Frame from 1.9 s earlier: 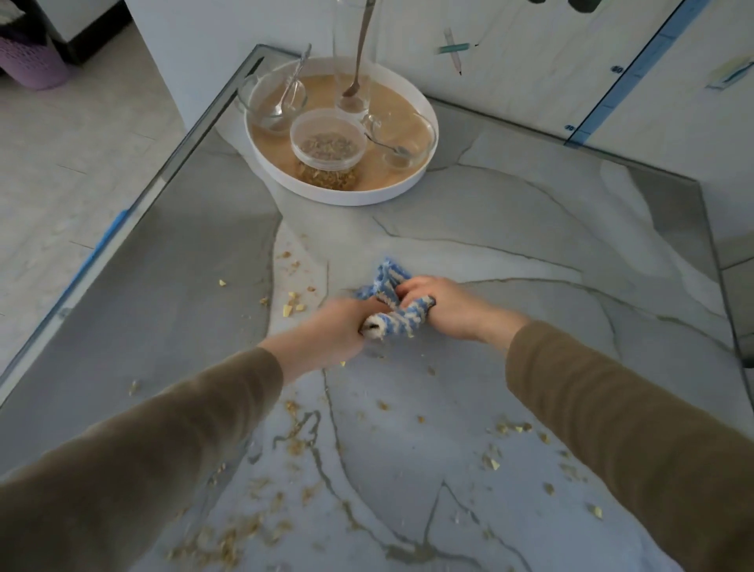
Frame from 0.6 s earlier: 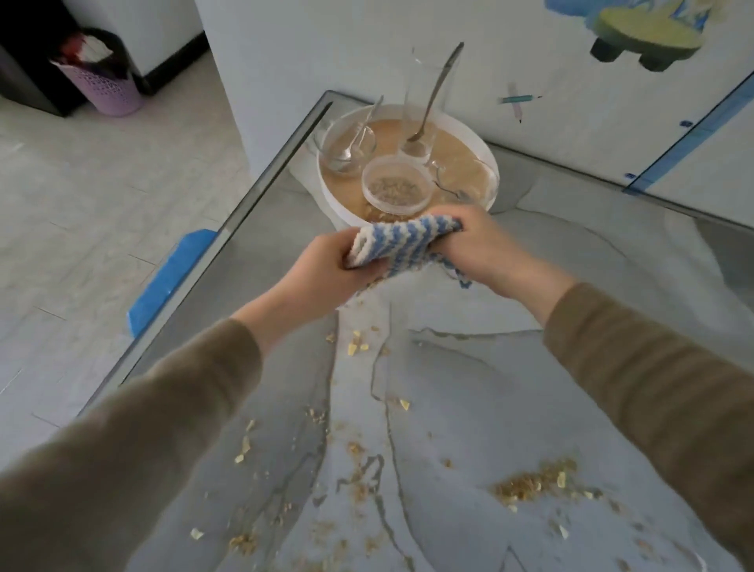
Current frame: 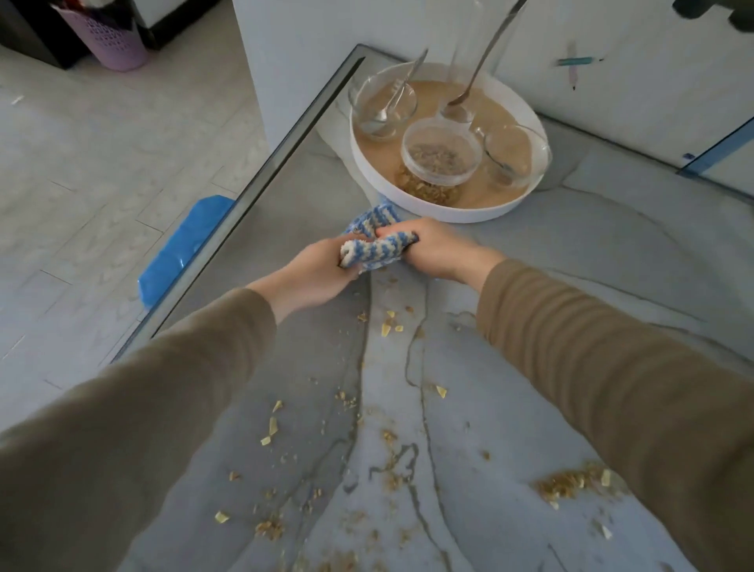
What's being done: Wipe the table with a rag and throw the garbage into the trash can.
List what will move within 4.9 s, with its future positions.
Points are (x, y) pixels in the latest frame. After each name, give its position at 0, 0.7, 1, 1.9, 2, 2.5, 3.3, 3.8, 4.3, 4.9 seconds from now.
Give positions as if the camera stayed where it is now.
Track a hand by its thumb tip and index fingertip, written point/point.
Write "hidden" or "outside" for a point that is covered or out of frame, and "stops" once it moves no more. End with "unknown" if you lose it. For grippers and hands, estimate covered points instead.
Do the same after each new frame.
blue and white striped rag: (377, 239) (566, 415) (630, 424) (264, 220) (256, 229) (311, 276) (556, 459) (511, 389) (235, 330) (354, 427)
pile of golden crumbs: (571, 484) (571, 484) (571, 484) (571, 484) (571, 484) (571, 484) (591, 491) (595, 517) stops
left hand: (361, 260)/(372, 234) (569, 452)/(562, 423) (637, 447)/(631, 427) (225, 235)/(257, 209) (226, 242)/(252, 218) (289, 290)/(313, 267) (549, 489)/(564, 478) (488, 417)/(508, 386) (211, 354)/(226, 316) (355, 463)/(373, 434)
right hand: (394, 247)/(373, 240) (597, 415)/(570, 418) (680, 404)/(649, 401) (297, 217)/(271, 208) (287, 227)/(262, 221) (340, 273)/(321, 277) (586, 438)/(584, 459) (543, 373)/(571, 403) (276, 324)/(247, 314) (382, 410)/(370, 413)

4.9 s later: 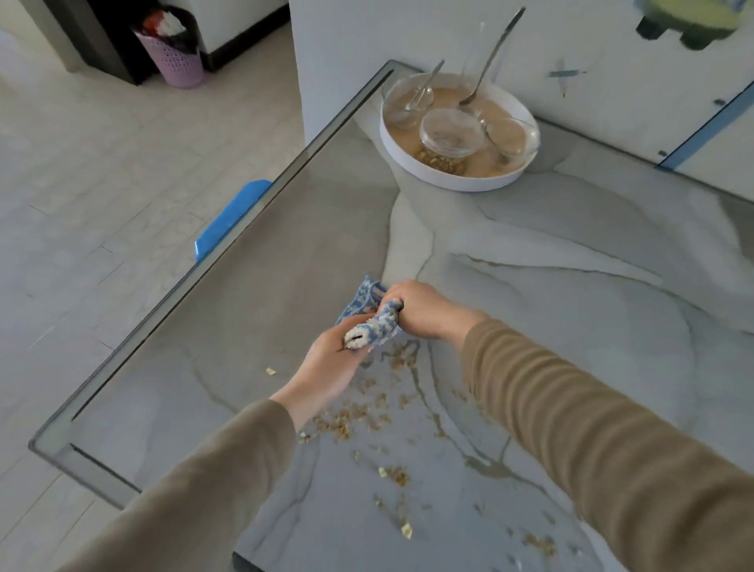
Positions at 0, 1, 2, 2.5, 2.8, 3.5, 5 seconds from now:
blue and white striped rag: (371, 318) (525, 412) (224, 310) (304, 377) (415, 412) (463, 367) (367, 471)
left hand: (372, 334)/(386, 313) (533, 414)/(554, 395) (208, 313)/(219, 297) (303, 390)/(305, 372) (431, 435)/(423, 415) (459, 369)/(473, 380) (382, 495)/(384, 462)
right hand: (393, 314)/(383, 321) (554, 383)/(553, 401) (254, 305)/(244, 314) (331, 362)/(311, 359) (430, 397)/(413, 392) (493, 345)/(511, 362) (393, 450)/(387, 451)

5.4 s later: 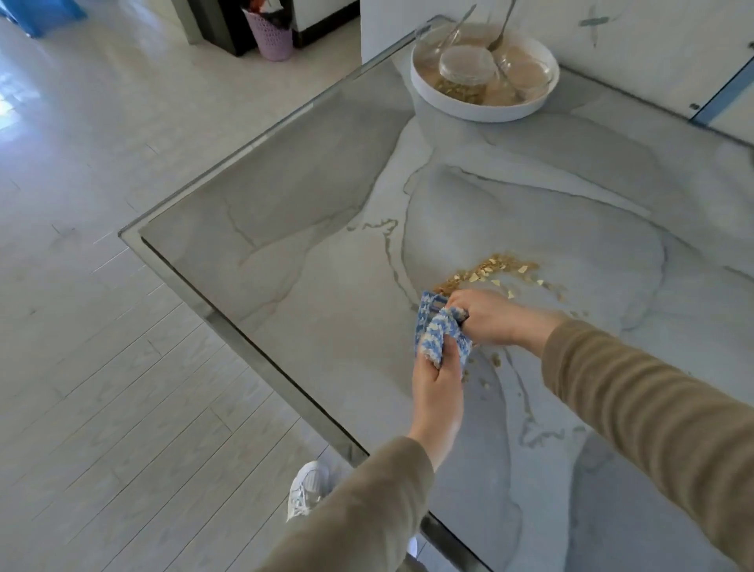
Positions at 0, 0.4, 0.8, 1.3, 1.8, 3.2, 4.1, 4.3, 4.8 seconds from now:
blue and white striped rag: (439, 330) (482, 270) (439, 192) (451, 261) (514, 371) (509, 224) (649, 374) (727, 322) (650, 372)
pile of golden crumbs: (489, 271) (476, 337) (476, 337) (473, 348) (523, 395) (557, 418) stops
left hand: (451, 333)/(449, 315) (486, 263)/(497, 260) (428, 182)/(436, 179) (448, 249)/(449, 253) (520, 373)/(517, 365) (503, 212)/(500, 218) (655, 356)/(644, 368) (732, 305)/(726, 305) (655, 360)/(640, 356)
right hand: (458, 322)/(463, 331) (511, 267)/(505, 275) (462, 193)/(450, 194) (476, 264)/(470, 269) (550, 366)/(541, 374) (534, 230)/(540, 226) (682, 390)/(669, 396) (748, 336)/(749, 344) (675, 400)/(651, 386)

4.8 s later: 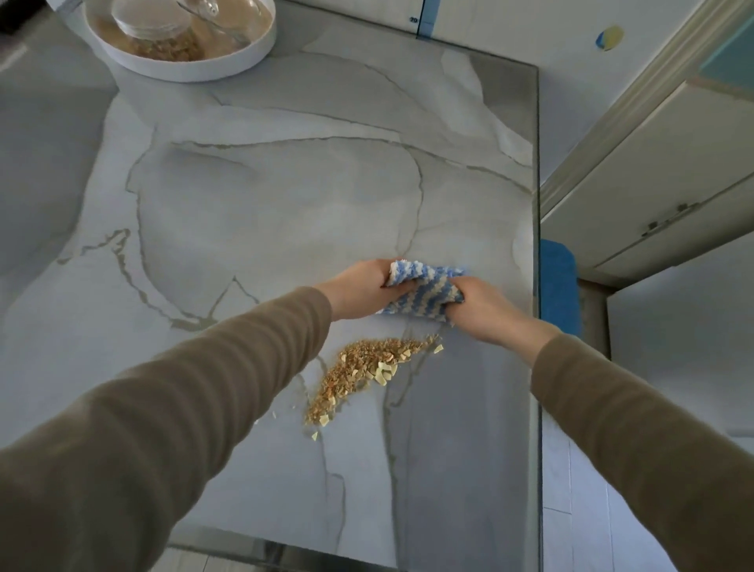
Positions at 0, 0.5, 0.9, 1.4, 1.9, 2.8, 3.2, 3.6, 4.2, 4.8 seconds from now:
blue and white striped rag: (422, 289) (372, 366) (395, 324) (404, 381) (372, 397) (606, 442) (645, 460) (536, 438) (491, 423) (468, 409)
pile of golden crumbs: (363, 363) (342, 406) (333, 416) (357, 428) (323, 420) (615, 511) (672, 516) (545, 467) (507, 462) (519, 469)
left hand: (415, 279)/(412, 278) (362, 349)/(361, 351) (249, 363)/(264, 337) (334, 377)/(331, 348) (304, 369)/(344, 363) (510, 404)/(576, 400) (573, 436)/(618, 429) (496, 419)/(517, 412) (474, 424)/(481, 407) (470, 421)/(465, 417)
right hand: (446, 305)/(430, 300) (389, 386)/(383, 385) (400, 355)/(403, 357) (404, 406)/(398, 402) (363, 426)/(348, 410) (588, 459)/(579, 452) (631, 476)/(621, 468) (533, 448)/(527, 439) (503, 437)/(489, 424) (489, 413)/(490, 394)

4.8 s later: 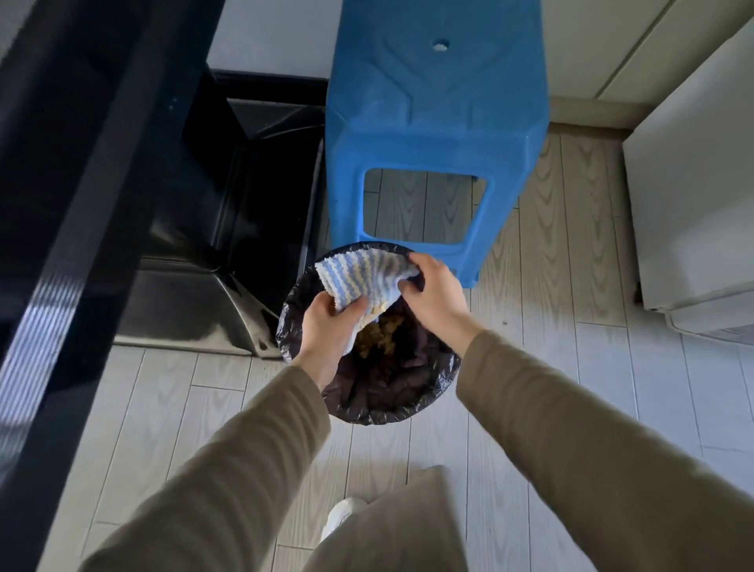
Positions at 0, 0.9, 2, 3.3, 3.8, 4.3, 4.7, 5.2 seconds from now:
blue and white striped rag: (365, 281) (339, 288) (394, 308) (384, 317) (461, 272) hidden hidden hidden
left hand: (367, 297)/(360, 293) (347, 288)/(346, 293) (329, 291)/(334, 289) (342, 324)/(359, 311) (466, 290)/(431, 276) unknown
right hand: (401, 281)/(408, 256) (375, 357)/(353, 311) (406, 291)/(405, 293) (422, 305)/(401, 301) (506, 256)/(457, 256) unknown

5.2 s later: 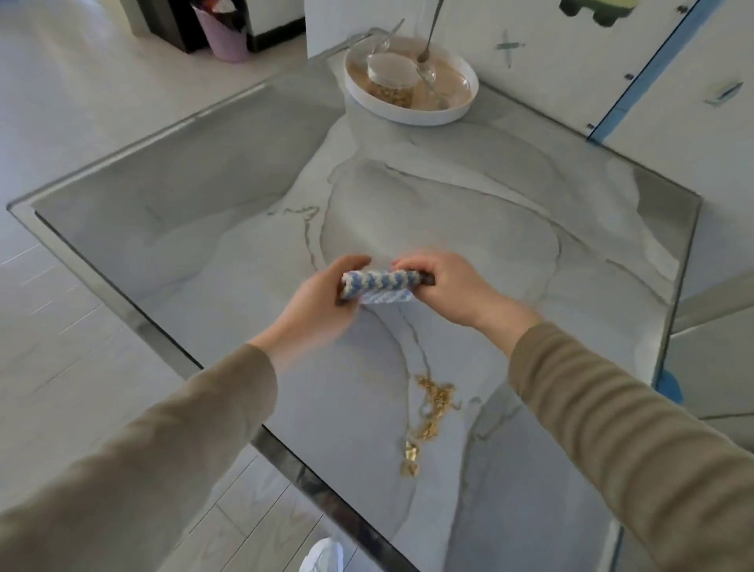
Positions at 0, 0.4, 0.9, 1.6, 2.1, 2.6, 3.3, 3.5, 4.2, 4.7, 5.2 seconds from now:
blue and white striped rag: (384, 285) (385, 354) (503, 471) (651, 546) (677, 555) (680, 537) (614, 562) (655, 556) (566, 530) (492, 516) (495, 504)
left hand: (355, 291)/(370, 262) (386, 379)/(396, 348) (524, 509)/(517, 473) outside/(668, 545) outside/(687, 551) (680, 556)/(727, 565) (604, 569)/(621, 551) (650, 566)/(679, 565) (559, 538)/(550, 526) (474, 504)/(476, 503) (490, 504)/(487, 500)
right hand: (414, 286)/(390, 274) (427, 350)/(394, 354) (521, 445)/(517, 471) (665, 519)/(696, 541) (696, 525)/(693, 536) (675, 479)/(715, 514) (619, 505)/(639, 532) (664, 508)/(684, 527) (592, 532)/(578, 517) (528, 529)/(516, 522) (500, 520)/(501, 501)

